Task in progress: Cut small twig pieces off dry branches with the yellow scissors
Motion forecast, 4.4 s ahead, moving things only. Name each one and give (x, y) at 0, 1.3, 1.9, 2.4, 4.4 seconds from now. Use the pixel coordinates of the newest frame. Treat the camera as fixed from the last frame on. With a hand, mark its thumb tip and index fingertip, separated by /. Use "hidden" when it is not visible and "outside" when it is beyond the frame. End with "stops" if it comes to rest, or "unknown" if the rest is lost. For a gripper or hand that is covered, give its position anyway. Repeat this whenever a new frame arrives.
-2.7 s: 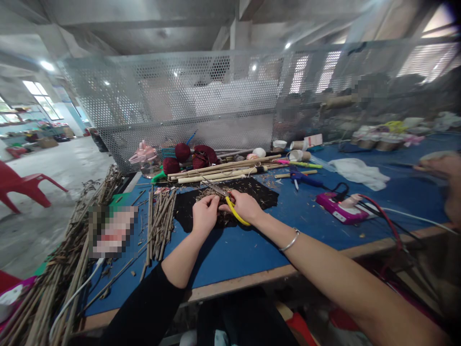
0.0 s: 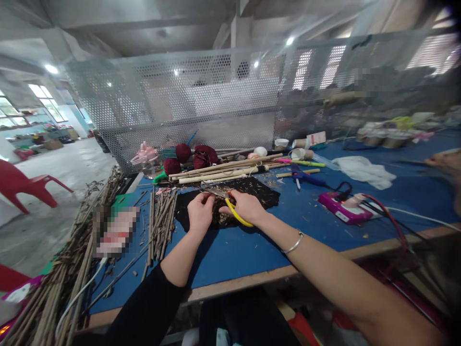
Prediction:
yellow and red scissors: (227, 198) (226, 199) (227, 198) (225, 200) (252, 178)
left hand: (213, 195)/(215, 194) (214, 194)/(217, 199) (211, 193)/(215, 198) (212, 194)/(217, 197) (165, 214)/(164, 211)
right hand: (221, 209)/(230, 198) (219, 210)/(230, 203) (220, 213)/(227, 197) (219, 214)/(227, 202) (243, 179)/(249, 190)

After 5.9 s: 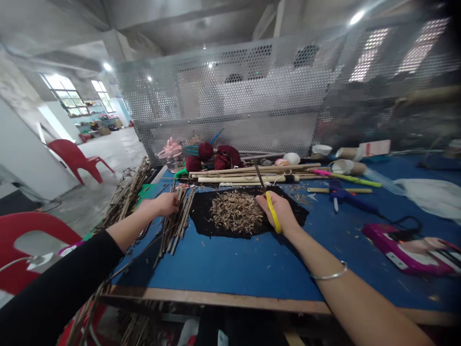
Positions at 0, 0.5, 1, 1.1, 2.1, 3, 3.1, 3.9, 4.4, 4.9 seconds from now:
yellow and red scissors: (267, 194) (265, 196) (263, 197) (262, 196) (262, 197) (247, 203) (247, 204) (269, 192) stops
thin brown twig: hidden hidden hidden hidden (219, 207) (214, 196) (213, 197) (246, 218) (252, 221) (240, 213)
left hand: (177, 210)/(176, 206) (179, 218)/(179, 211) (182, 215)/(179, 216) (183, 214)/(177, 217) (227, 209)/(221, 201) (210, 181)/(215, 192) (211, 181)/(215, 193) (244, 206)/(248, 213) (252, 214)/(258, 223) (239, 204)/(237, 205)
right hand: (256, 197)/(265, 206) (254, 200)/(262, 207) (252, 202)/(261, 207) (252, 203)/(260, 207) (252, 202)/(261, 206) (234, 218)/(239, 218) (235, 217)/(240, 218) (253, 198)/(258, 201) (249, 203)/(251, 206) (249, 201)/(253, 200)

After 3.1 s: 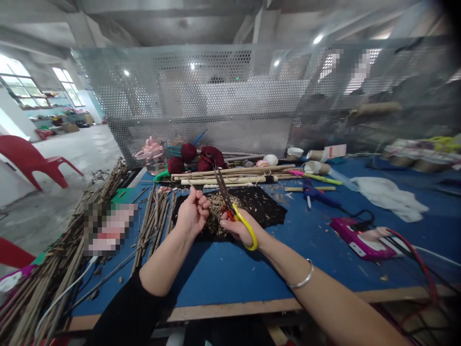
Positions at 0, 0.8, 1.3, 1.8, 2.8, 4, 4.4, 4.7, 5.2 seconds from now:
yellow and red scissors: (231, 207) (253, 194) (247, 196) (250, 194) (270, 182) (252, 194) (246, 194) (234, 204) (230, 208)
thin brown twig: (197, 201) (231, 222) (237, 224) (225, 217) (217, 213) (230, 217) (220, 209) stops
left hand: (195, 184)/(199, 197) (229, 209)/(233, 216) (237, 217)/(243, 225) (223, 208)/(222, 209) (215, 209)/(220, 206) (231, 218)/(230, 217) (222, 207)/(221, 208) stops
right hand: (220, 221)/(225, 221) (237, 201)/(242, 203) (233, 205)/(235, 208) (233, 204)/(237, 202) (256, 192)/(261, 193) (232, 211)/(239, 204) (235, 203)/(240, 200) (226, 221)/(235, 204) (221, 230)/(230, 207)

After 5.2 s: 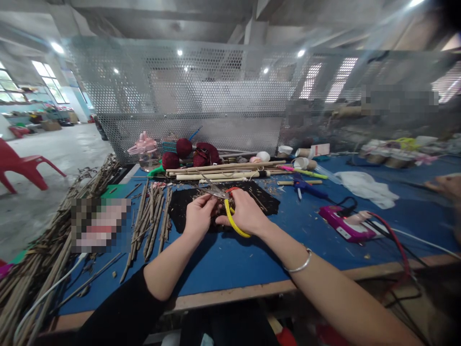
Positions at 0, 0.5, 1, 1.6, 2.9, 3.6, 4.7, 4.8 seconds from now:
yellow and red scissors: (227, 199) (225, 201) (225, 199) (224, 201) (226, 202) (225, 205) (253, 182) (264, 178)
left hand: (218, 197)/(220, 195) (216, 196)/(219, 196) (212, 196)/(216, 195) (215, 198)/(219, 195) (218, 198)/(222, 202) (216, 197)/(220, 203) (229, 208)/(231, 209) (242, 229)/(245, 230)
right hand: (219, 220)/(228, 198) (216, 217)/(227, 203) (219, 212)/(229, 204) (216, 215)/(227, 203) (219, 220)/(229, 203) (218, 217)/(229, 207) (241, 188)/(248, 184) (253, 178)/(256, 180)

